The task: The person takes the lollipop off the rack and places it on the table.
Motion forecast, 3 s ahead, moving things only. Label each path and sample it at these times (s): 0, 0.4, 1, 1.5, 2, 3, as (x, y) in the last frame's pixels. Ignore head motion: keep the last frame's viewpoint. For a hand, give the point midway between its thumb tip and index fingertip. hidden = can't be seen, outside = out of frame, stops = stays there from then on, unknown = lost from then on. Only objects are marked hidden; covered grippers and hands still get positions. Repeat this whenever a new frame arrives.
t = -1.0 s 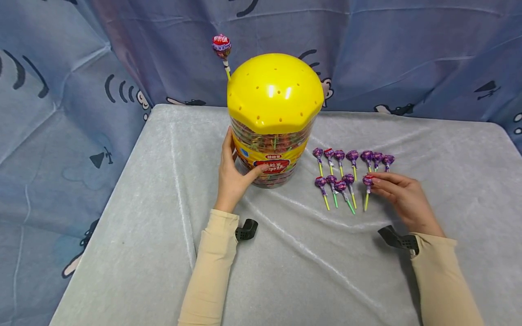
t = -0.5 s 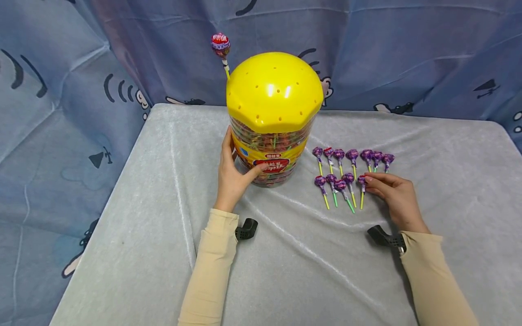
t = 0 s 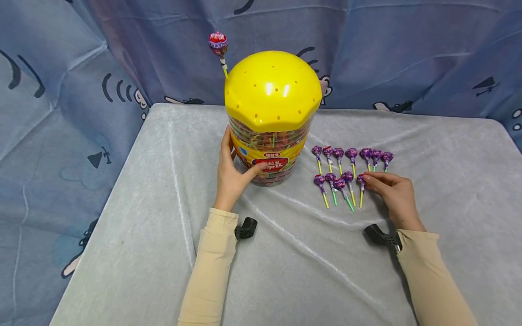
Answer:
right hand: (370, 174) (371, 174) (370, 175) (374, 171) (360, 142) (292, 68)

